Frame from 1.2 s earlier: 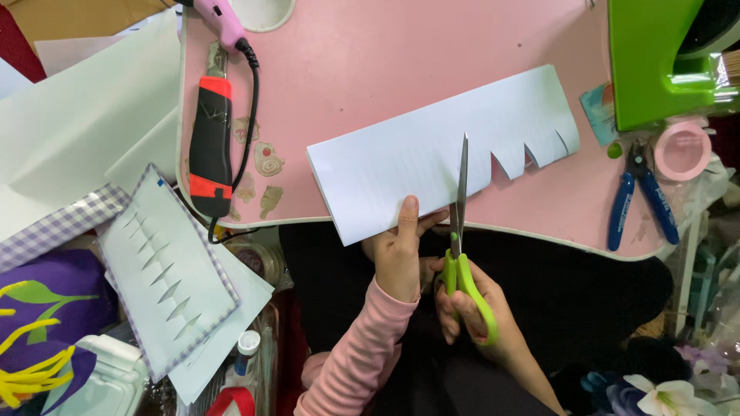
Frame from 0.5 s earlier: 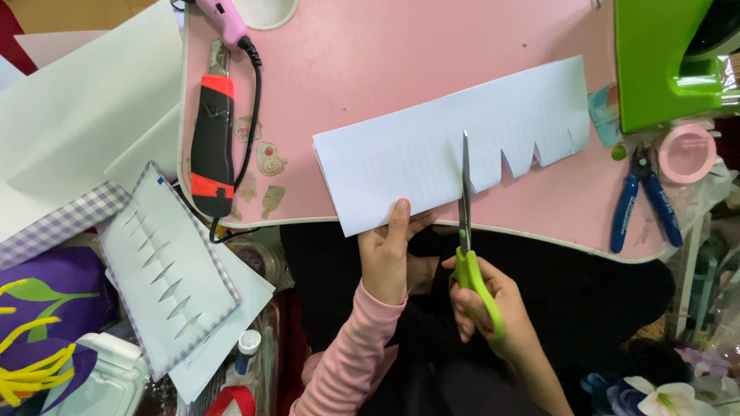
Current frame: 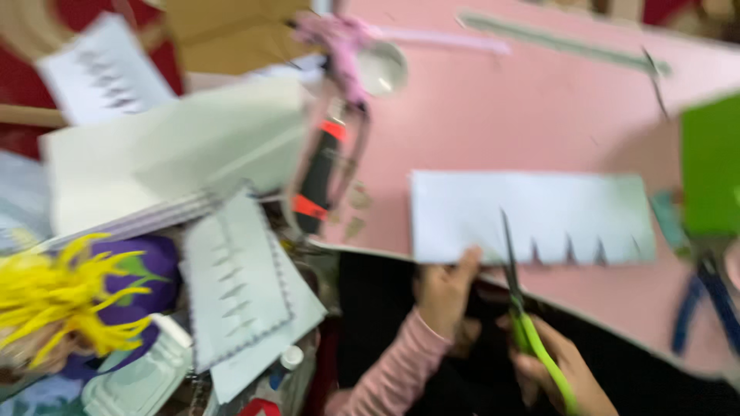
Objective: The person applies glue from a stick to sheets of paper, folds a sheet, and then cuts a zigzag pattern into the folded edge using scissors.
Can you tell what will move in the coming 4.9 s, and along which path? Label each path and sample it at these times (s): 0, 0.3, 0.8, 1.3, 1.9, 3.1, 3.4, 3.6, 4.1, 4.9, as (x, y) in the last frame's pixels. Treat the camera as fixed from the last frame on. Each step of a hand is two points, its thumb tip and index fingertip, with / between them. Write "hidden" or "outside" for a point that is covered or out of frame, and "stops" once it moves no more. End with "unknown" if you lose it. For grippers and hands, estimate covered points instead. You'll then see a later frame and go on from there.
green-handled scissors: (517, 303) (522, 301) (517, 303) (497, 300) (494, 301) (488, 308) (488, 307) (490, 308) (489, 309) (471, 302)
left hand: (477, 257)/(466, 238) (482, 255)/(482, 245) (475, 253)/(471, 233) (462, 253)/(465, 241) (467, 257)/(469, 244) (455, 253)/(457, 237) (454, 253)/(454, 236) (455, 254)/(455, 234) (440, 256)/(450, 259) (453, 264)/(457, 265)
right hand: (517, 366)/(500, 330) (519, 356)/(507, 323) (505, 358)/(503, 332) (498, 361)/(472, 329) (490, 359)/(463, 327) (493, 373)/(473, 335) (487, 368)/(475, 335) (484, 366)/(478, 336) (506, 371)/(475, 343) (458, 357)/(449, 338)

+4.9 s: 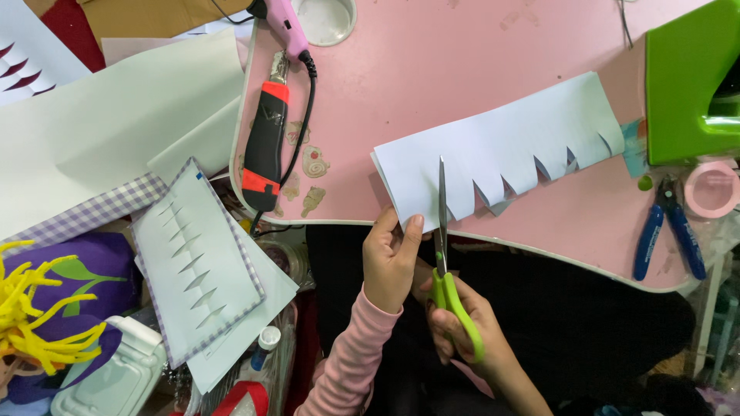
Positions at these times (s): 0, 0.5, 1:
green-handled scissors: (442, 261) (446, 260) (666, 228)
left hand: (420, 225)/(425, 225) (419, 221)/(418, 210) (414, 158)/(413, 145)
right hand: (433, 319)/(424, 300) (443, 326)/(435, 297) (642, 302)/(691, 264)

